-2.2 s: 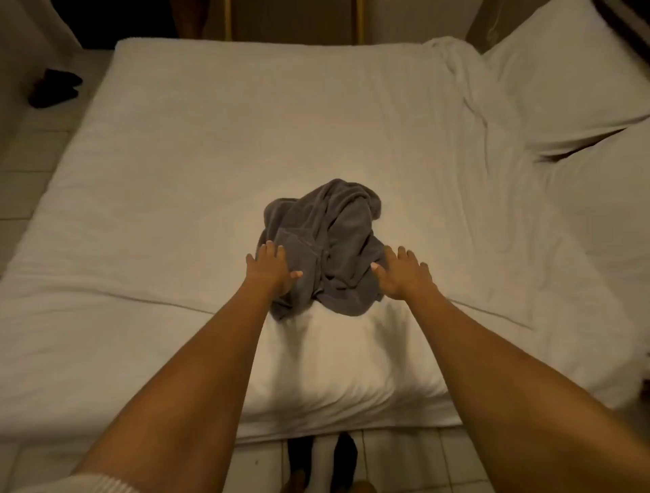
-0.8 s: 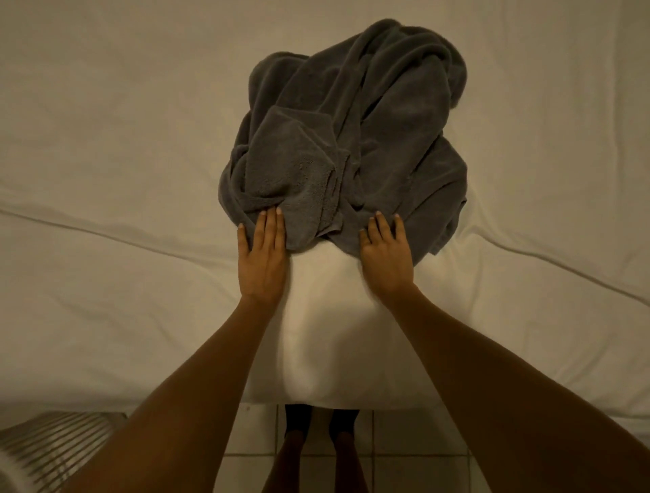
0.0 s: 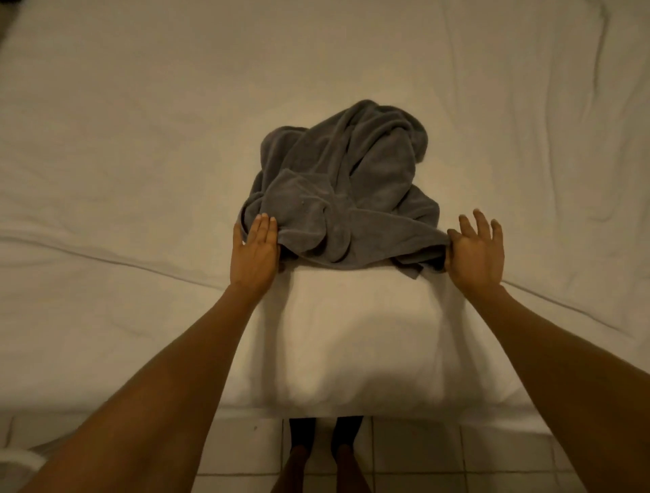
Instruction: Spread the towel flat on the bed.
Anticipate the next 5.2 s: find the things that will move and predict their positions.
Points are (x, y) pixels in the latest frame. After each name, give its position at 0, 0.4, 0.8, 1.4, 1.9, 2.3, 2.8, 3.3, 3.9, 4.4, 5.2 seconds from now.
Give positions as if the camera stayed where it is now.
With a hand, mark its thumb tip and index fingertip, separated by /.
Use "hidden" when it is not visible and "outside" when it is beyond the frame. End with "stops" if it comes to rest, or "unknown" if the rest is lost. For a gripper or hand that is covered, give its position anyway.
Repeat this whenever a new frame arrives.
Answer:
dark gray towel: (342, 191) (345, 187) (339, 189) (340, 191) (343, 193) (344, 190) (351, 191) (350, 78) (353, 70) (371, 186) (351, 206)
left hand: (276, 243)/(269, 214) (286, 209)/(276, 188) (288, 239)/(272, 211) (302, 248)/(286, 217) (316, 240)/(299, 203) (287, 225)/(278, 190) (231, 206)/(209, 151) outside outside outside (277, 173)/(267, 131)
right hand: (448, 247)/(454, 236) (453, 217)/(460, 212) (392, 256)/(394, 218) (430, 241)/(433, 226) (435, 238)/(437, 225) (435, 217)/(440, 195) (525, 180)/(528, 147) outside outside outside (485, 197)/(477, 183)

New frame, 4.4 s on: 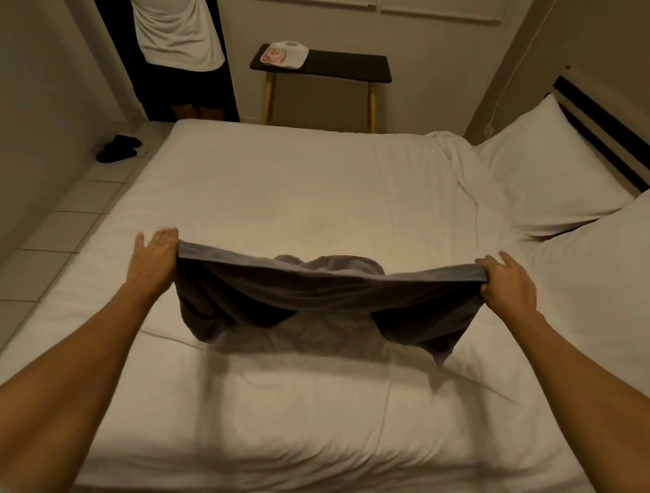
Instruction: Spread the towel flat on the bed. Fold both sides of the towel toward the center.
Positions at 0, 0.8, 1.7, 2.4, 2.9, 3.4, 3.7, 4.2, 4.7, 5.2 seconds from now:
dark gray towel: (327, 290) (321, 312) (379, 71) (331, 291) (330, 299) (328, 301) (330, 309) (329, 322) stops
left hand: (164, 255)/(169, 230) (285, 282)/(282, 262) outside (223, 338)/(227, 316) (235, 380)/(236, 355) (247, 389)/(251, 368) (239, 411)/(245, 390) (270, 437)/(265, 409) (287, 431)/(276, 407) (346, 370)/(337, 348)
right hand: (494, 284)/(483, 262) (390, 299)/(388, 292) (539, 4)/outside (447, 357)/(437, 339) (421, 399)/(417, 375) (408, 401)/(406, 378) (416, 423)/(412, 398) (391, 449)/(398, 419) (394, 441)/(396, 418) (436, 391)/(446, 377)

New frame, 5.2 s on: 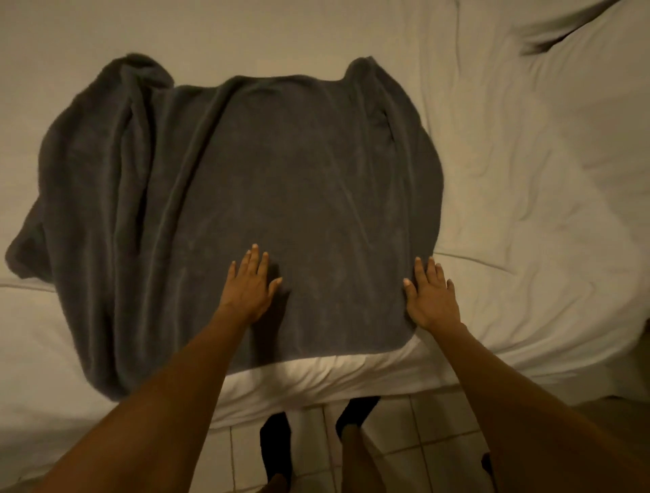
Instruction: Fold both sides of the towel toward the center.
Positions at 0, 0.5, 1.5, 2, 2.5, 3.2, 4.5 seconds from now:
dark gray towel: (249, 219) (249, 219) (296, 160) (275, 189) (237, 218) (256, 202) (318, 194)
left hand: (278, 277)/(263, 250) (381, 176)/(372, 152) (411, 148)/(428, 131) (373, 138)/(393, 125) (297, 154)/(322, 137) (315, 152)/(329, 142) (413, 111)/(420, 103)
right hand: (407, 279)/(420, 257) (438, 214)/(451, 204) (426, 210)/(432, 201) (402, 251)/(414, 222) (360, 235)/(371, 226) (410, 214)/(412, 215) (472, 255)/(473, 261)

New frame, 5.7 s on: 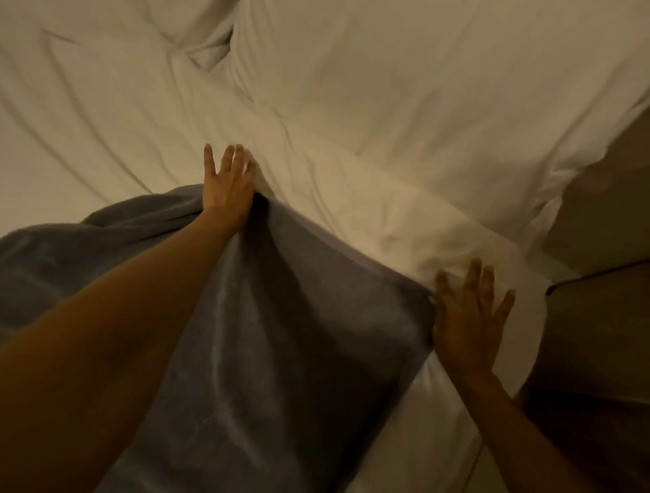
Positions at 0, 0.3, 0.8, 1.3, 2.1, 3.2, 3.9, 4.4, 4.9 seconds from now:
dark gray towel: (208, 356) (221, 351) (193, 357) (123, 369) (146, 376) (131, 410) stops
left hand: (246, 196)/(249, 154) (262, 214)/(257, 179) (249, 212)/(246, 184) (78, 240)/(58, 216) (65, 241)/(55, 221) (131, 219)/(100, 200) (92, 396)/(54, 377) outside outside
right hand: (432, 302)/(443, 273) (424, 304)/(436, 269) (390, 291)/(400, 262) (225, 216)/(229, 186) (157, 210)/(169, 203) (174, 187)/(177, 156) (147, 334)/(148, 293) (123, 480)/(113, 429) outside

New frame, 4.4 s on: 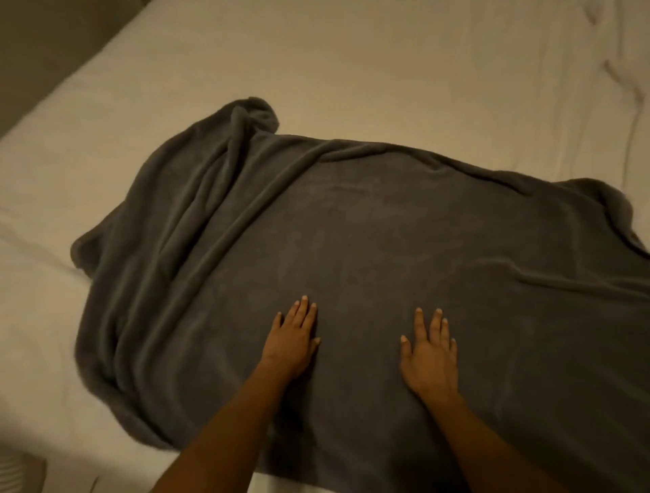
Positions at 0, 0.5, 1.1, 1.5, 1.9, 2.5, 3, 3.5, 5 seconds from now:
dark gray towel: (361, 295) (361, 295) (361, 295) (361, 295) (350, 275) (320, 279) (265, 283) (252, 288) (252, 288)
left hand: (319, 334)/(312, 299) (207, 338)/(210, 303) (70, 291)/(81, 261) (93, 269)/(96, 239) (104, 270)/(113, 245) (14, 288)/(27, 261) outside outside (63, 210)/(77, 187)
right hand: (403, 335)/(423, 307) (285, 360)/(307, 331) (109, 333)/(128, 303) (83, 362)/(105, 326) (125, 379)/(122, 332) (96, 372)/(110, 339) (41, 406)/(52, 361) (15, 388)/(75, 352) (40, 268)/(72, 249)

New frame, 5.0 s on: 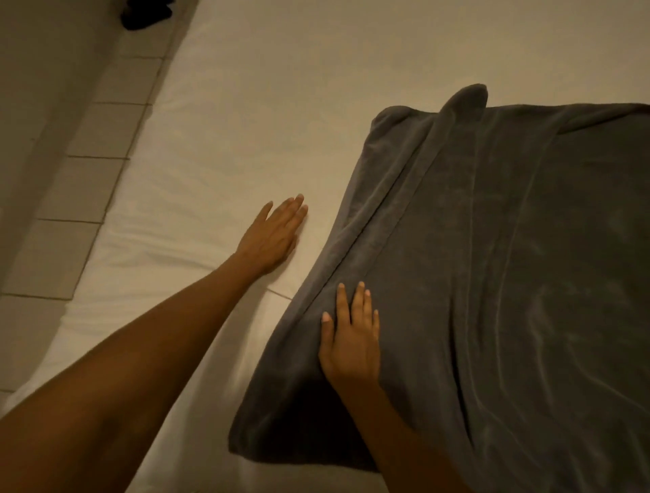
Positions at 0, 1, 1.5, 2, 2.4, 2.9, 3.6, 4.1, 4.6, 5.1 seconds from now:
dark gray towel: (493, 290) (493, 290) (497, 296) (427, 271) (411, 285) (421, 288) (530, 294) (612, 279) outside outside
left hand: (297, 232)/(303, 201) (360, 191)/(373, 164) (336, 175)/(352, 158) (227, 139)/(244, 120) (244, 173)/(252, 141) (251, 171)/(260, 139) (302, 114)/(318, 86) (464, 53)/(490, 13) outside outside
right hand: (325, 310)/(344, 280) (303, 307)/(323, 287) (308, 315)/(333, 296) (228, 290)/(248, 278) (223, 316)/(249, 284) (252, 363)/(273, 327) (357, 365)/(385, 334) (602, 402)/outside outside outside

